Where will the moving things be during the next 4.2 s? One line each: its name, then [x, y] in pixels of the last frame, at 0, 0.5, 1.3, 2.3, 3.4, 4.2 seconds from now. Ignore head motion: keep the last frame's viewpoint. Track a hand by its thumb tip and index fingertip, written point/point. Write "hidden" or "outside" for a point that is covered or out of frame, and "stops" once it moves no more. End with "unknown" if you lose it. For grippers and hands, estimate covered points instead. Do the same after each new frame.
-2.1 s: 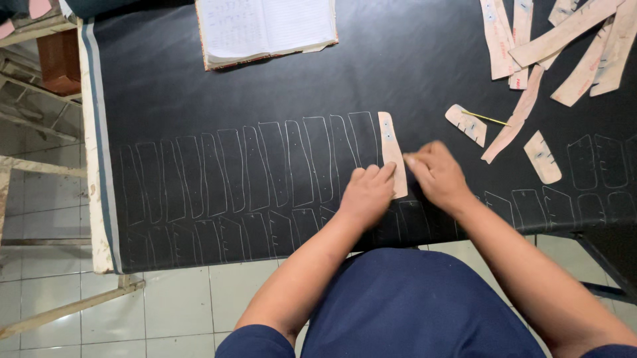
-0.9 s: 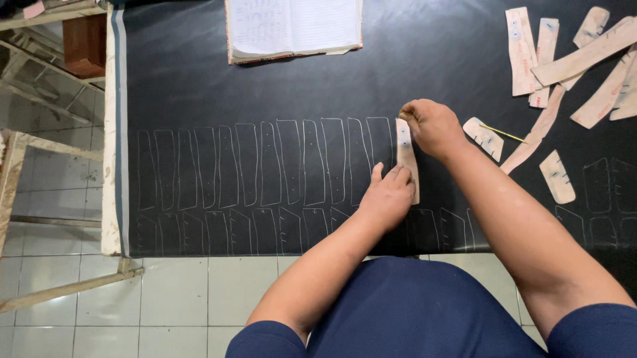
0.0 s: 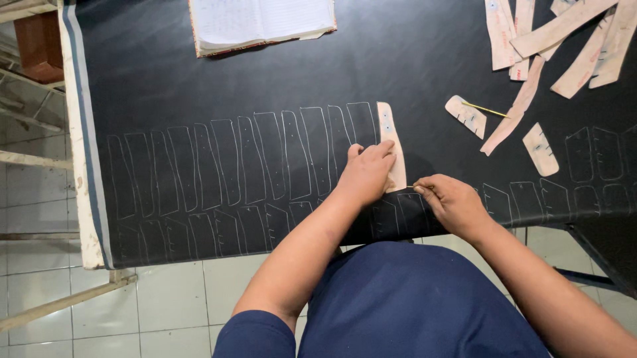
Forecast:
tapered pink pattern template: [392, 146] [392, 146] [392, 146] [392, 146] [411, 139] [410, 140]
thin gold marking pen: [413, 187] [395, 194] [406, 146] [404, 121] [425, 129] hidden
left hand: [390, 185]/[394, 157] [382, 165]/[393, 160] [387, 165]/[392, 149] [390, 171]/[393, 144] [402, 172]/[394, 135] [400, 174]/[392, 136]
right hand: [418, 190]/[417, 184] [399, 199]/[397, 194] [407, 139]/[409, 138] [411, 108]/[409, 110] [414, 141]/[425, 122] [416, 165]/[414, 137]

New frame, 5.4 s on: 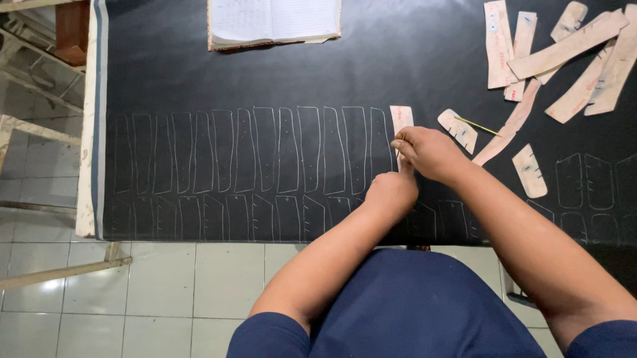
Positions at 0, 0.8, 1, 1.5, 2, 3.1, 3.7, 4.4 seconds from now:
thin gold marking pen: [398, 152] [407, 103] [418, 107] [419, 184] [409, 192] [428, 120] [419, 154] [416, 190]
left hand: [407, 180]/[401, 157] [409, 179]/[405, 172] [406, 179]/[405, 171] [396, 178]/[406, 162] [397, 179]/[404, 160] [397, 163]/[404, 145] [394, 168]/[403, 150] [397, 180]/[404, 146]
right hand: [394, 144]/[399, 145] [407, 97]/[410, 95] [418, 102]/[421, 99] [421, 187]/[421, 181] [409, 197]/[411, 193] [434, 121]/[430, 117] [422, 156]/[420, 152] [417, 193]/[417, 190]

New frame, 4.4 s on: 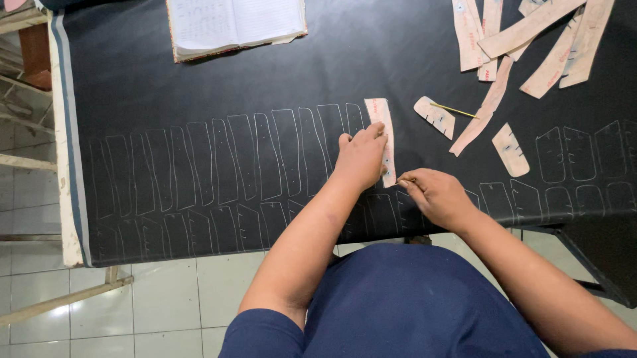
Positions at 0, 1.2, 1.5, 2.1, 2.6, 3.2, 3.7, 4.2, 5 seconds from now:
tapered pink pattern template: [384, 141] [384, 141] [384, 141] [384, 141] [384, 141] [378, 130] [366, 139] [437, 155] [413, 139]
thin gold marking pen: [401, 181] [399, 115] [401, 132] [386, 161] [388, 168] hidden hidden hidden hidden
thin yellow pen refill: [455, 110] [455, 110] [455, 110] [455, 110] [455, 110] [455, 110] [500, 65] [529, 87] [529, 87]
small notched pink template: [511, 150] [511, 150] [511, 150] [511, 150] [511, 150] [514, 145] [532, 123] [550, 101] [550, 101]
narrow wavy pink template: [487, 107] [487, 107] [487, 107] [487, 107] [487, 107] [502, 95] [520, 56] stops
left hand: [382, 172]/[385, 137] [379, 169]/[385, 137] [382, 164]/[384, 138] [374, 161]/[379, 141] [369, 159]/[373, 143] [379, 161]/[364, 137] [357, 169]/[339, 157] [395, 154]/[396, 152] [406, 174]/[397, 138]
right hand: [402, 185]/[402, 181] [404, 122]/[403, 115] [408, 126]/[410, 126] [391, 162]/[390, 157] [389, 168]/[388, 166] [419, 165]/[406, 149] [456, 134]/[449, 109] [454, 143]/[444, 146] [434, 149]/[437, 140]

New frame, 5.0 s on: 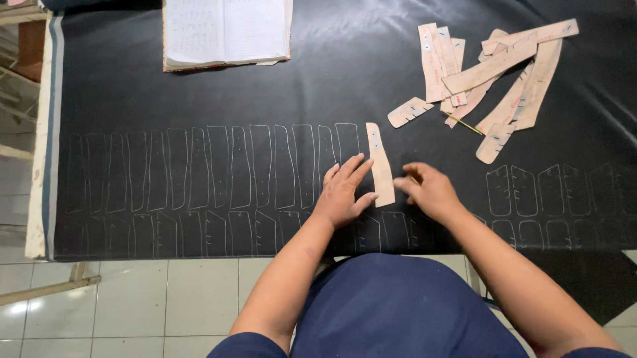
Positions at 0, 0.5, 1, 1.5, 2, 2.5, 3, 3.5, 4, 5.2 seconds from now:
thin yellow pen refill: [463, 122] [463, 122] [463, 122] [421, 180] [426, 174] [323, 25] [228, 41] stops
right hand: [403, 175]/[408, 167] [393, 200]/[391, 177] [391, 203]/[386, 181] [423, 194]/[425, 182] [428, 194]/[437, 180] [315, 45]/[335, 31] [387, 162]/[393, 153] [393, 201]/[390, 176] [390, 201]/[390, 174] [387, 203]/[388, 176]

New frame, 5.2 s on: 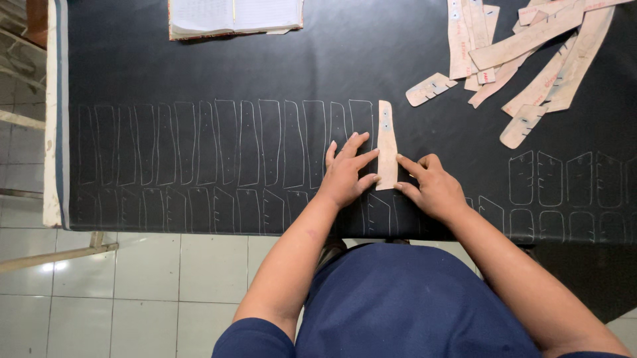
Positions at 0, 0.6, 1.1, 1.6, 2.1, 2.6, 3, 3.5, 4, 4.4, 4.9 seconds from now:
thin gold marking pen: hidden hidden [382, 146] [386, 96] [396, 137] [406, 180] [403, 187] [388, 182] [405, 127] [397, 126] [403, 116]
right hand: [397, 186]/[399, 158] [403, 135]/[401, 128] [380, 138]/[383, 136] [387, 96]/[389, 93] [394, 97]/[396, 94] [409, 181]/[409, 179] [406, 190]/[405, 186] [391, 185]/[391, 181] [406, 128]/[409, 124] [400, 125]/[401, 121] [406, 116]/[407, 114]

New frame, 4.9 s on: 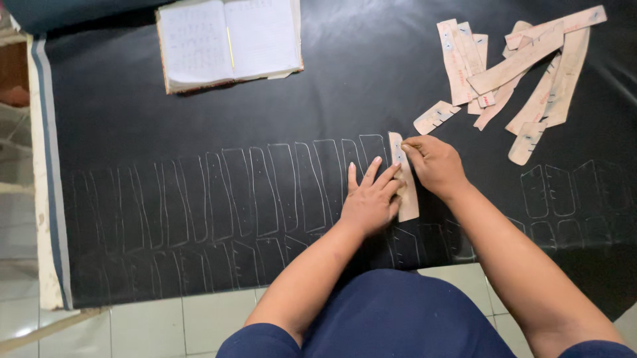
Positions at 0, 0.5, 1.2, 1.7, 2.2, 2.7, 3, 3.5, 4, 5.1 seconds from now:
tapered pink pattern template: [404, 177] [403, 177] [480, 203] [418, 170] [413, 165] [413, 167] [413, 167] [413, 168] [413, 167] [413, 156]
thin gold marking pen: [405, 145] [423, 169] [436, 168] [446, 167] hidden hidden hidden hidden hidden [406, 158]
left hand: [399, 201]/[401, 183] [397, 200]/[395, 174] [392, 125]/[381, 99] [407, 193]/[397, 162] [410, 194]/[399, 159] [408, 196]/[402, 165] [409, 195]/[402, 165] [409, 196]/[402, 166] [411, 196]/[410, 177] [423, 195]/[418, 193]
right hand: [408, 145]/[408, 143] [409, 174]/[411, 171] [485, 201]/[480, 193] [436, 178]/[438, 162] [425, 196]/[424, 167] [425, 198]/[424, 169] [425, 197]/[424, 169] [425, 198]/[424, 170] [424, 198]/[424, 169] [405, 155]/[405, 152]

